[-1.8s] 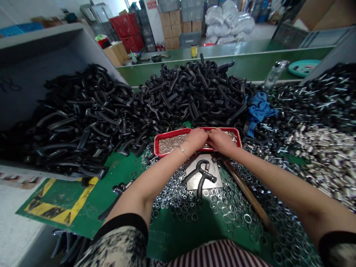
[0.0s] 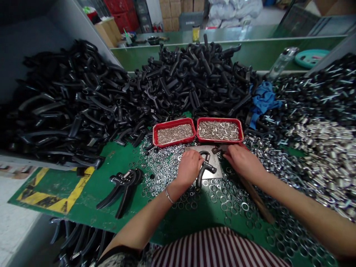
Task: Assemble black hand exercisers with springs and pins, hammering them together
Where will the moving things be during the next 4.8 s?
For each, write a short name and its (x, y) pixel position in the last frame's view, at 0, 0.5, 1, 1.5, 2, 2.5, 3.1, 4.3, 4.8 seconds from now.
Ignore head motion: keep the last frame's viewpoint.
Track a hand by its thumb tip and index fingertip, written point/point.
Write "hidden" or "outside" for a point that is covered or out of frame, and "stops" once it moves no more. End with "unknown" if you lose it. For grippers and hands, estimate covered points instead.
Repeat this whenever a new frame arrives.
black hand exerciser: (204, 164) (206, 164) (205, 165) (204, 162) (204, 158) (203, 160) (199, 158) stops
wooden-handled hammer: (248, 188) (247, 168) (248, 170) (257, 191) (249, 200) stops
red-handled pick tool: (246, 149) (246, 149) (246, 149) (246, 149) (244, 147) (235, 138) (207, 144) (200, 146) (207, 143)
left hand: (204, 159)/(201, 160) (208, 171)/(206, 163) (206, 172)/(204, 161) (206, 167)/(197, 149) (207, 165)/(199, 152) (199, 163)/(196, 156) stops
right hand: (224, 155)/(226, 154) (232, 162)/(235, 161) (231, 163)/(229, 162) (236, 166)/(238, 174) (239, 150)/(246, 150) (229, 138)/(228, 141) (202, 146)/(203, 147) (197, 151)/(200, 151) (206, 143)/(207, 146)

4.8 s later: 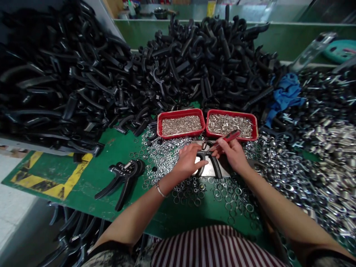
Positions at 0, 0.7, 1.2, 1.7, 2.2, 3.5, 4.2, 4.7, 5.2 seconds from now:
wooden-handled hammer: (267, 215) (267, 215) (267, 215) (267, 215) (267, 215) (267, 215) (270, 210) (289, 202) (250, 180)
red-handled pick tool: (226, 139) (206, 142) (240, 147) (235, 156) stops
left hand: (208, 161)/(204, 151) (208, 163)/(204, 149) (207, 163)/(205, 148) (187, 134)/(187, 133) (176, 123)/(175, 124) (206, 154)/(204, 155) (203, 163)/(208, 158) (182, 125)/(182, 124) (176, 121)/(175, 121)
right hand: (219, 139)/(219, 142) (202, 148)/(204, 147) (231, 145)/(233, 151) (212, 130)/(210, 133) (186, 123)/(186, 124) (209, 157)/(207, 159) (255, 192)/(256, 177) (262, 186)/(260, 183) (230, 171)/(231, 180)

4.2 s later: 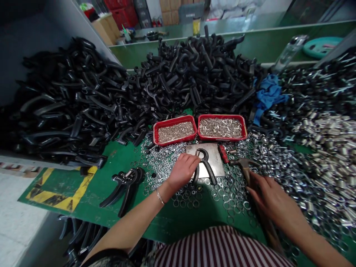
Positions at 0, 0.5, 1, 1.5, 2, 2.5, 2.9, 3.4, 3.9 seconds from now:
wooden-handled hammer: (258, 204) (269, 194) (228, 175) (241, 179) (246, 178) (249, 172) (248, 174) (248, 173) (247, 158)
left hand: (196, 165)/(202, 161) (175, 132)/(175, 131) (169, 129)/(169, 129) (198, 150)/(198, 151) (197, 148)/(197, 150) (199, 149)/(197, 151) (197, 148)/(197, 150) (199, 150)/(198, 152) (201, 167)/(199, 163)
right hand: (248, 189)/(248, 175) (251, 182)/(251, 179) (219, 169)/(222, 179) (231, 163)/(226, 171) (232, 165)/(227, 172) (232, 166)/(229, 169) (232, 165)/(229, 169) (231, 164)/(228, 168) (230, 157)/(227, 162)

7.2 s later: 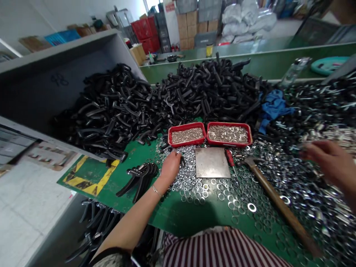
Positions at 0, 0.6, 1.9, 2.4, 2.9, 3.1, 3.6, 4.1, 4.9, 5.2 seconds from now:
black exerciser handle: (180, 159) (173, 156) (200, 158) (206, 156) (201, 160) (204, 160) (201, 156) (207, 155) (211, 162) (202, 157)
silver coil spring: hidden (217, 158) (222, 153) (218, 152) (199, 143) (203, 146) (198, 150) (201, 151) (206, 154) (192, 142)
left hand: (176, 159)/(179, 158) (182, 157)/(183, 156) (208, 163)/(206, 153) (212, 160)/(207, 154) (205, 149)/(206, 153) (208, 149)/(207, 153) (205, 149)/(207, 153) (207, 149)/(208, 150) (213, 155)/(212, 158) (202, 142)/(201, 146)

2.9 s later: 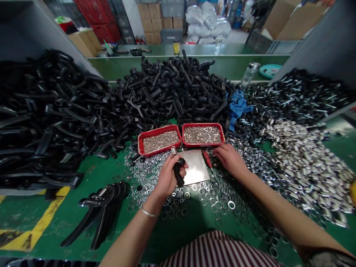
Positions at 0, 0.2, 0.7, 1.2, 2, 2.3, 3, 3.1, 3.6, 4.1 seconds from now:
black exerciser handle: (179, 171) (181, 169) (179, 165) (185, 163) (187, 171) (178, 166) (181, 172) (183, 170) (186, 171) (182, 161)
silver coil spring: (174, 151) (179, 154) (174, 159) (178, 159) (181, 162) (165, 151) (171, 156) (172, 154) (177, 150) (177, 151)
adjusting screw with black knob: hidden hidden hidden hidden hidden hidden (266, 148) (228, 149) (194, 162) (189, 162)
left hand: (182, 157)/(183, 160) (185, 157)/(185, 160) (182, 157)/(184, 161) (183, 158)/(185, 158) (190, 163)/(190, 165) (177, 149)/(178, 153) (179, 153)/(179, 157) (181, 151)/(182, 156) (185, 151)/(186, 156) (185, 154)/(185, 156)
right hand: (212, 154)/(210, 155) (224, 151)/(221, 151) (229, 149)/(231, 151) (190, 162)/(188, 161) (193, 169)/(192, 173) (272, 163)/(272, 162) (258, 149)/(257, 148) (238, 151)/(236, 146) (195, 166)/(195, 163) (192, 161)/(195, 165)

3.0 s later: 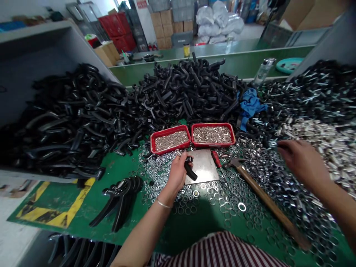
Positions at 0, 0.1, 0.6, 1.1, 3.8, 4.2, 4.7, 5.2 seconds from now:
wooden-handled hammer: (265, 197) (265, 197) (265, 197) (265, 197) (265, 197) (265, 197) (258, 186) (268, 197)
black exerciser handle: (190, 170) (191, 168) (195, 169) (189, 159) (197, 187) (200, 177) (195, 169) (195, 169)
silver coil spring: (180, 154) (180, 152) (187, 148) (184, 149) (188, 182) (206, 165) stops
adjusting screw with black knob: (280, 148) (237, 148) (202, 160) (197, 160) hidden hidden hidden hidden
left hand: (187, 151)/(188, 156) (190, 150)/(190, 154) (193, 150)/(194, 155) (193, 152)/(193, 154) (250, 194)/(253, 176) (205, 168)/(202, 169) (201, 136)/(201, 138) (202, 135)/(204, 133)
right hand: (271, 149)/(269, 148) (248, 151)/(246, 145) (203, 164)/(202, 161) (200, 158)/(203, 163) (199, 198)/(193, 204) (215, 190)/(212, 188) (248, 181)/(246, 175) (239, 173)/(239, 178)

